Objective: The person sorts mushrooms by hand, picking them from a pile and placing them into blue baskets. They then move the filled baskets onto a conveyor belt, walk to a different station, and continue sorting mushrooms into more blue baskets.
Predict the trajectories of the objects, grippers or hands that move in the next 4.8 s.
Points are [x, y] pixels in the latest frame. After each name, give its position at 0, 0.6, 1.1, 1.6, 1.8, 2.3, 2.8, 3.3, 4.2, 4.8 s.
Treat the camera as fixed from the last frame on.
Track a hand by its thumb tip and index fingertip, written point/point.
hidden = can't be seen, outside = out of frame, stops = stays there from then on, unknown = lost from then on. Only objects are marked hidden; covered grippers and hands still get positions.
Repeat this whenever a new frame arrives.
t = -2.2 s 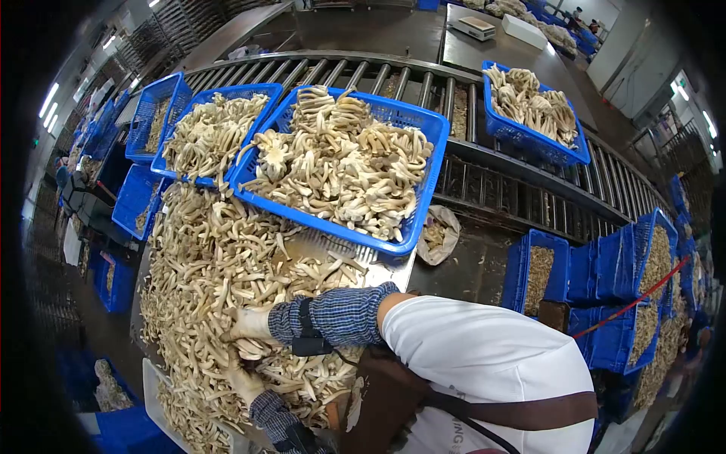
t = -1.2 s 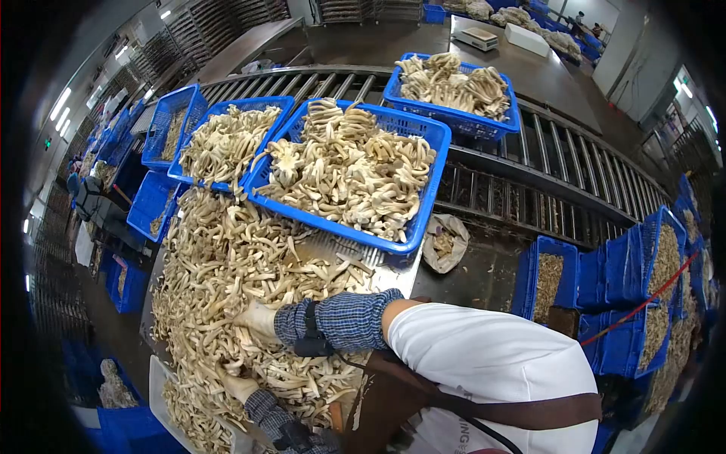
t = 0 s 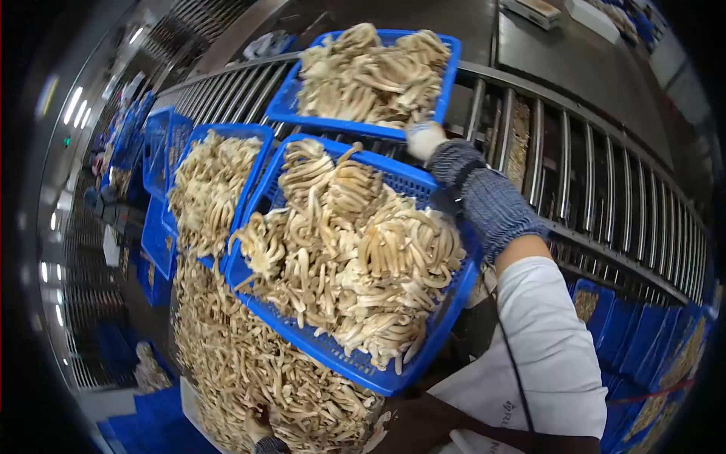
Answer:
blue basket of mushroom clusters: [369, 81] [463, 96] [597, 201] [653, 268] [656, 254] [638, 225] [616, 300] outside outside outside
left hand: [257, 408]/[258, 410] [264, 340]/[263, 341] [276, 312]/[268, 310] [256, 311]/[242, 305] [261, 290]/[240, 277] [537, 168]/[518, 160] [502, 326]/[483, 314] outside outside outside
right hand: [410, 141]/[414, 139] [472, 170]/[468, 162] [567, 263]/[568, 248] [586, 305]/[592, 293] [598, 314]/[605, 295] [640, 273]/[639, 265] [653, 261]/[649, 254] [631, 338]/[622, 323] outside [275, 435]/[266, 428]

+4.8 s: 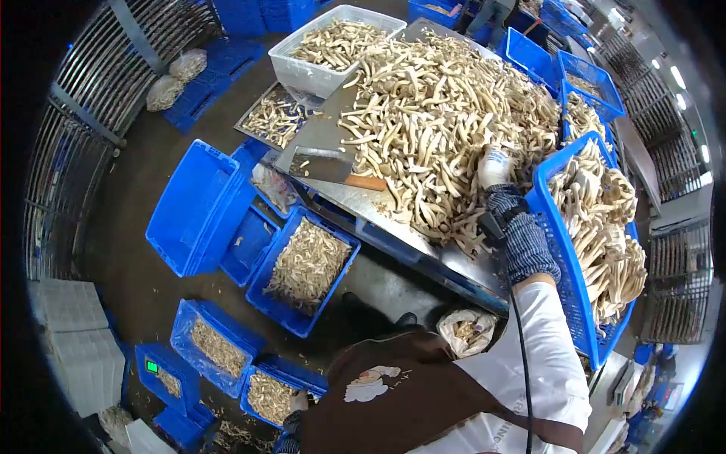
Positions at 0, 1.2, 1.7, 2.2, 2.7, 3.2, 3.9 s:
left hand: [305, 384]/[304, 383] [302, 364]/[306, 362] [277, 408]/[283, 406] [225, 402]/[231, 401] [174, 372]/[179, 373] [136, 316]/[139, 318] [118, 192]/[118, 194]
right hand: [484, 155]/[489, 148] [317, 212]/[318, 216] [270, 323]/[274, 326] [206, 322]/[209, 323] [156, 251]/[157, 253] [136, 222]/[138, 221] [149, 145]/[149, 147]

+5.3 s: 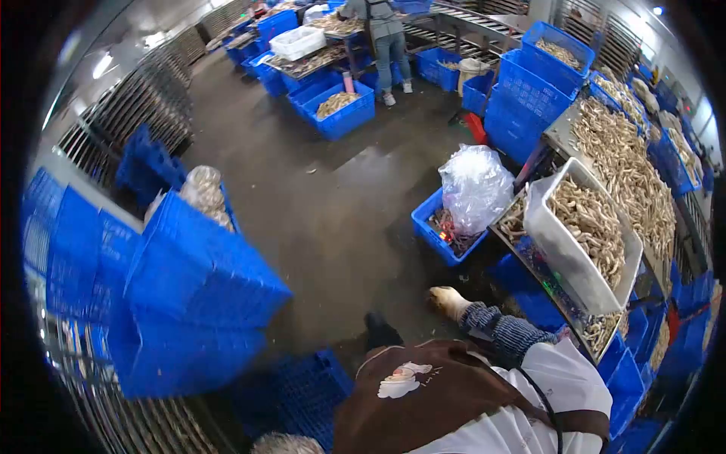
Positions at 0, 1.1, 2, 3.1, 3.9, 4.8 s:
left hand: [356, 399]/[358, 402] [360, 104]/[357, 106] [531, 75]/[532, 80] [611, 122]/[613, 130] [610, 129]/[607, 136] [615, 138]/[610, 141]
right hand: [430, 292]/[425, 294] [451, 106]/[450, 111] [537, 106]/[536, 110] [609, 120]/[610, 129] [607, 129]/[602, 138] [607, 145]/[608, 155]

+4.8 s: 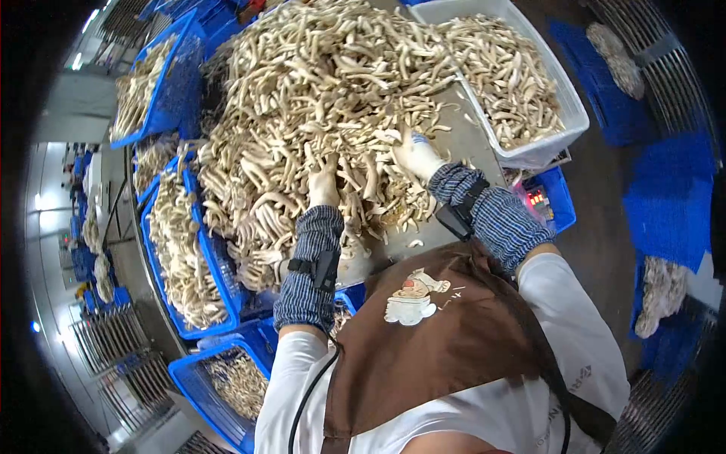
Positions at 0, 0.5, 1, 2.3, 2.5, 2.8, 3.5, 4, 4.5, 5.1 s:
small pale mushroom piece: hidden hidden hidden [518, 140] [555, 181] [581, 202] hidden hidden hidden hidden
left hand: [333, 158]/[331, 169] [359, 240]/[340, 219] [321, 176]/[306, 182] [345, 163]/[329, 158] [351, 172]/[341, 166] [355, 170]/[336, 166] [287, 204]/[281, 200] [299, 142]/[312, 138] [275, 152]/[251, 153] [309, 184]/[282, 180]
right hand: [393, 146]/[399, 133] [398, 169]/[398, 166] [386, 138]/[392, 124] [515, 131]/[513, 133] [548, 186]/[544, 188] [579, 199]/[574, 206] [489, 150]/[488, 141] [314, 160]/[323, 158] [367, 151]/[374, 145] [539, 189]/[531, 194]

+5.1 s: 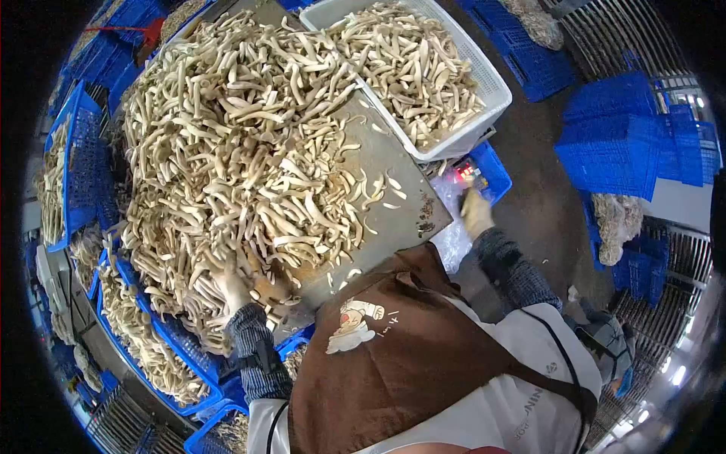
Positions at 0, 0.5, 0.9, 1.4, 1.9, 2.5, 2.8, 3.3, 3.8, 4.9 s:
handful of pale mushrooms: hidden hidden hidden hidden hidden hidden hidden [237, 193] [243, 219] hidden
left hand: [231, 253]/[205, 252] [223, 268]/[220, 261] [232, 275]/[218, 267] [249, 253]/[239, 239] [268, 250]/[249, 237] [187, 213]/[168, 230] [202, 196]/[178, 203] [232, 208]/[213, 196] [219, 217]/[224, 210] [200, 298]/[198, 299]
right hand: [468, 182]/[461, 189] [294, 211]/[284, 199] [236, 191]/[232, 190] [432, 171]/[426, 174] [405, 188]/[403, 176] [289, 252]/[283, 249] [300, 250]/[299, 249] [249, 201]/[258, 183] [242, 198]/[249, 197] [229, 270]/[226, 261]

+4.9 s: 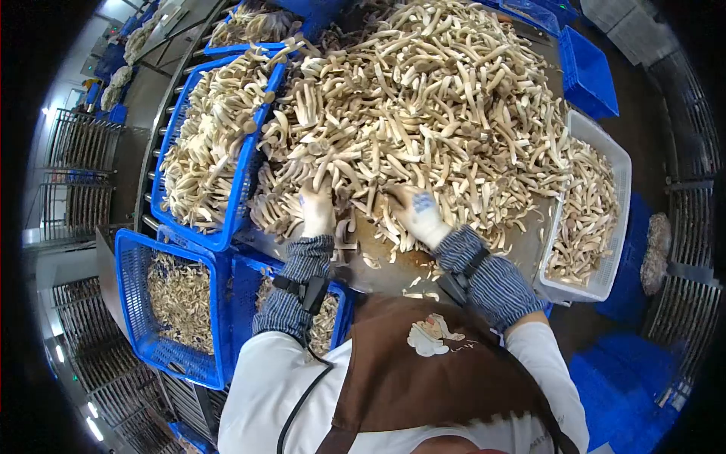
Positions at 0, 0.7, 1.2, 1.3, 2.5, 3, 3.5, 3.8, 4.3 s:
large scoop of loose mushrooms: hidden hidden hidden hidden [418, 197] [439, 118] hidden hidden hidden
left hand: [325, 179]/[317, 176] [345, 190]/[321, 169] [353, 194]/[361, 182] [374, 181]/[378, 175] [398, 192]/[388, 181] [410, 117]/[400, 114] [458, 232]/[475, 213] [432, 158]/[444, 147] [435, 292]/[437, 255]
right hand: [391, 198]/[390, 190] [430, 182]/[428, 170] [549, 327]/[545, 325] [560, 308]/[559, 305] [449, 215]/[470, 193] [474, 140]/[479, 134] [460, 243]/[489, 215] [491, 200]/[497, 187] [461, 296]/[483, 263]

